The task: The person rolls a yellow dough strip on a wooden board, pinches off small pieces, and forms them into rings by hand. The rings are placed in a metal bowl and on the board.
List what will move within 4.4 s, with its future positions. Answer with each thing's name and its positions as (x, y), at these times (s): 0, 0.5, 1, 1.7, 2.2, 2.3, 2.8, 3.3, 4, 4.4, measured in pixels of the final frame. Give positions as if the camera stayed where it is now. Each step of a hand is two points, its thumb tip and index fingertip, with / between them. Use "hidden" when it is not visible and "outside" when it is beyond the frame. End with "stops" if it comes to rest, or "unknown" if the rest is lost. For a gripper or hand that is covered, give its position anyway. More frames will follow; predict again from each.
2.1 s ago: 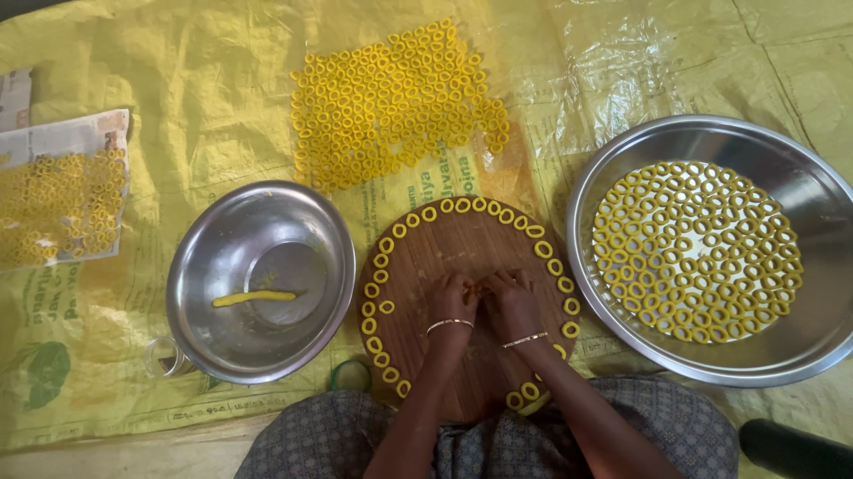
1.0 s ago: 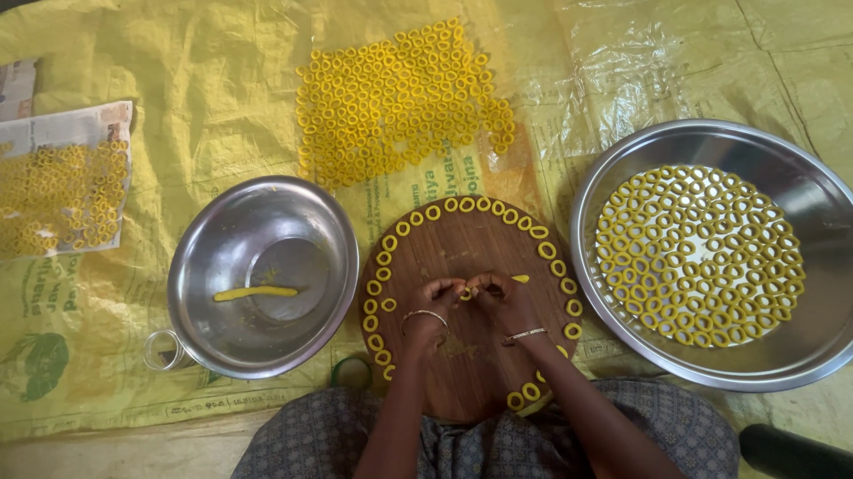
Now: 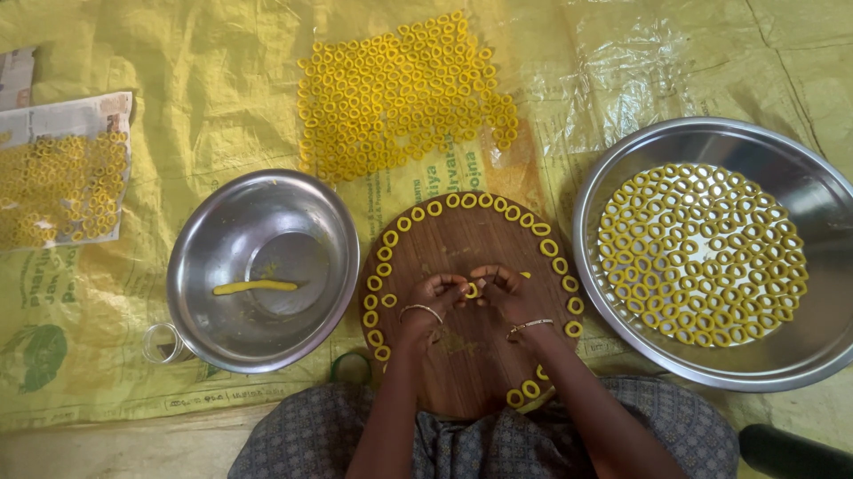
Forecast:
thin yellow dough strip: (513, 277) (514, 277) (515, 277) (492, 276) (503, 279) (504, 280) (497, 280) (461, 309) (463, 317) (442, 299)
small yellow dough ring: (471, 290) (470, 290) (470, 287) hidden hidden hidden (396, 281) stops
left hand: (466, 284)/(464, 281) (466, 285)/(462, 280) (460, 282)/(461, 275) (397, 284)/(397, 281) (388, 294)/(389, 272) (391, 301)/(389, 273) unknown
right hand: (482, 284)/(475, 276) (480, 284)/(475, 275) (483, 281)/(476, 275) (492, 275)/(484, 273) (514, 266)/(505, 259) (515, 263)/(508, 256) (498, 289)/(500, 272) (462, 329)/(463, 300) (454, 363)/(456, 317) (439, 310)/(438, 269)

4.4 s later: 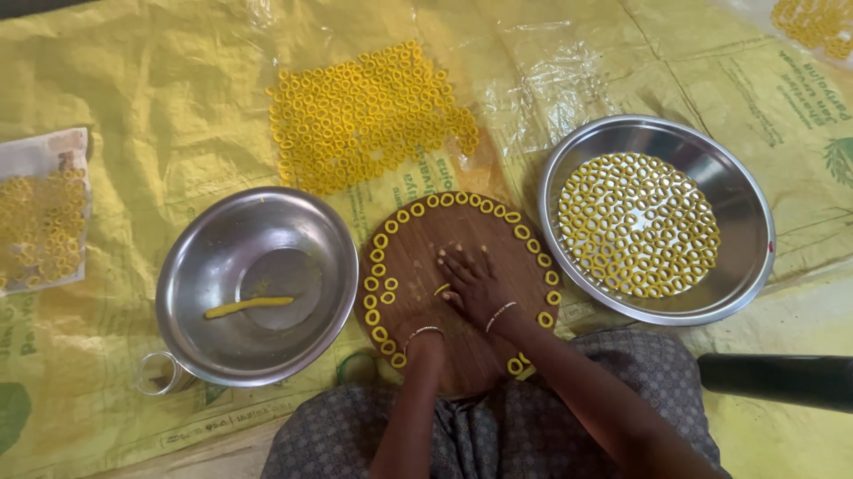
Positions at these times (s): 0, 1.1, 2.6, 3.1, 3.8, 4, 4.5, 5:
thin yellow dough strip: (448, 286) (453, 283) (472, 301) (469, 291) (480, 302) (473, 290) (482, 299) (481, 299)
right hand: (446, 297)/(442, 259) (457, 292)/(454, 258) (484, 329)/(486, 290) (480, 306)/(478, 267) (501, 328)/(501, 288) (490, 300)/(491, 263) (503, 323)/(506, 282) (503, 321)/(507, 279)

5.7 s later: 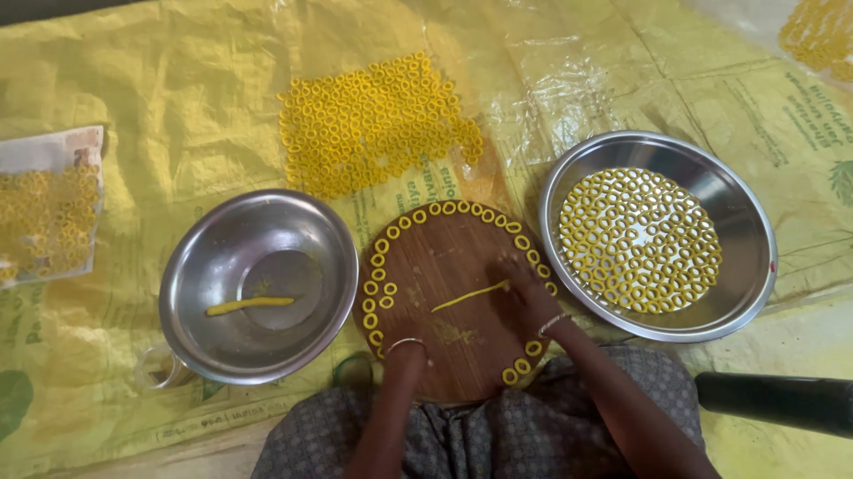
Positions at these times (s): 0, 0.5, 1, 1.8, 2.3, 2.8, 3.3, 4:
thin yellow dough strip: (473, 294) (482, 290) (477, 282) (487, 284) (487, 286) (490, 282) (489, 283) (500, 280)
left hand: (416, 357)/(417, 350) (445, 314)/(447, 301) (451, 284)/(449, 287) (454, 286)/(453, 287) (459, 287)/(455, 290) (459, 292)/(455, 291) (449, 293)/(444, 287) (446, 284)/(446, 281)
right hand: (508, 290)/(498, 261) (491, 298)/(479, 290) (471, 303)/(469, 296) (474, 293)/(471, 286) (471, 298)/(466, 294) (479, 291)/(470, 276) (474, 295)/(463, 285) (457, 290)/(455, 282)

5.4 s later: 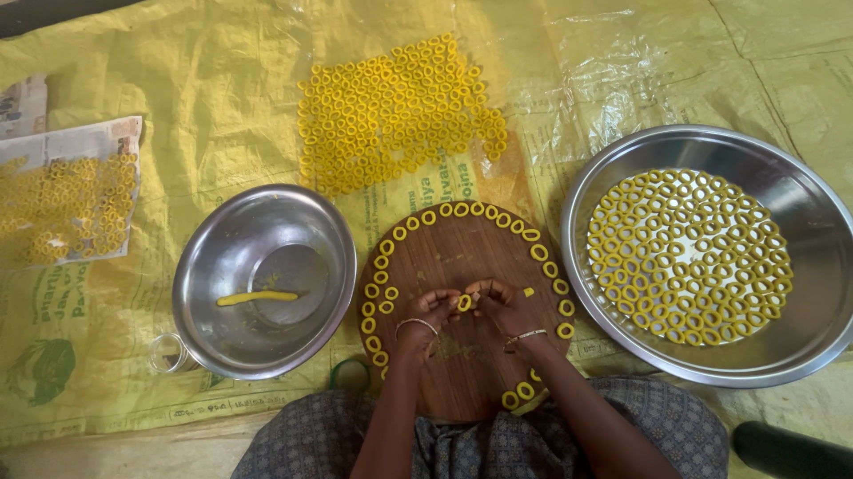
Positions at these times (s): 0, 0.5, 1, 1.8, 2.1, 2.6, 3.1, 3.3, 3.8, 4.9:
thin yellow dough strip: (524, 293) (523, 293) (523, 293) (521, 293) (522, 293) (524, 293) (524, 292) (506, 289) stops
small yellow dough ring: (464, 303) (459, 299) (461, 298) (461, 297) (459, 297) (463, 299) (461, 295) (434, 287) (400, 283) (401, 277)
left hand: (457, 297)/(459, 294) (454, 294)/(453, 290) (455, 294)/(452, 289) (454, 295)/(456, 293) (454, 294)/(450, 283) (453, 293)/(453, 285) (455, 293)/(451, 285) (429, 288)/(426, 279) (396, 276)/(395, 275) (398, 274)/(398, 271)

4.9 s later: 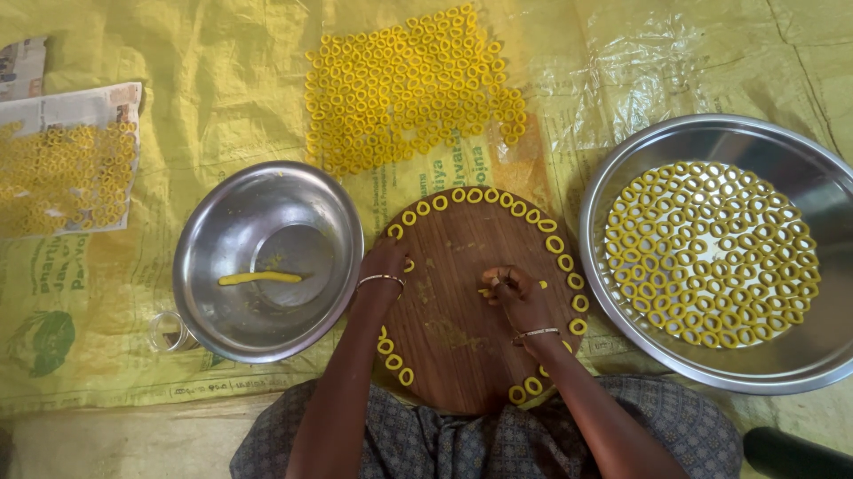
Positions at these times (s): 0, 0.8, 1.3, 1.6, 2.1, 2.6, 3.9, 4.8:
thin yellow dough strip: (513, 287) (510, 290) (506, 286) (457, 305) (462, 309) (461, 312) (472, 305) (479, 309)
left hand: (404, 262)/(404, 258) (419, 295)/(422, 279) (436, 338)/(436, 332) (435, 356)/(438, 316) (439, 331)/(441, 308) (446, 337)/(444, 309) stops
right hand: (494, 281)/(486, 276) (529, 294)/(515, 278) (521, 293)/(517, 275) (477, 306)/(470, 294) (477, 331)/(476, 295) (473, 340)/(474, 297) (487, 328)/(489, 287) (498, 338)/(504, 296)

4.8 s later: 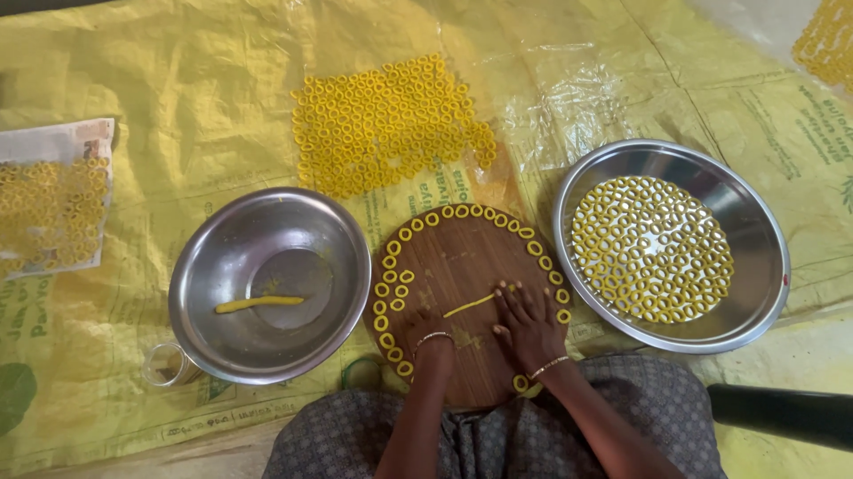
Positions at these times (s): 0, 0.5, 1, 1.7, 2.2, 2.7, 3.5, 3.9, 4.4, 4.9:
thin yellow dough strip: (476, 302) (481, 301) (483, 299) (481, 287) (483, 288) (485, 288) (491, 301) (492, 299) (492, 291) (495, 283)
left hand: (439, 344)/(428, 318) (439, 346)/(429, 326) (440, 343)/(430, 323) (439, 343)/(431, 325) (439, 344)/(431, 326) (440, 343)/(433, 327) (438, 343)/(433, 330) (439, 343)/(434, 331) (434, 321)/(435, 307) (457, 303)/(454, 297)
right hand: (494, 325)/(497, 287) (502, 326)/(506, 289) (506, 325)/(509, 287) (502, 295)/(506, 261) (507, 297)/(512, 261) (512, 297)/(519, 262) (521, 319)/(527, 281) (524, 316)/(529, 279) (533, 283)/(533, 270) (527, 280)/(532, 266)

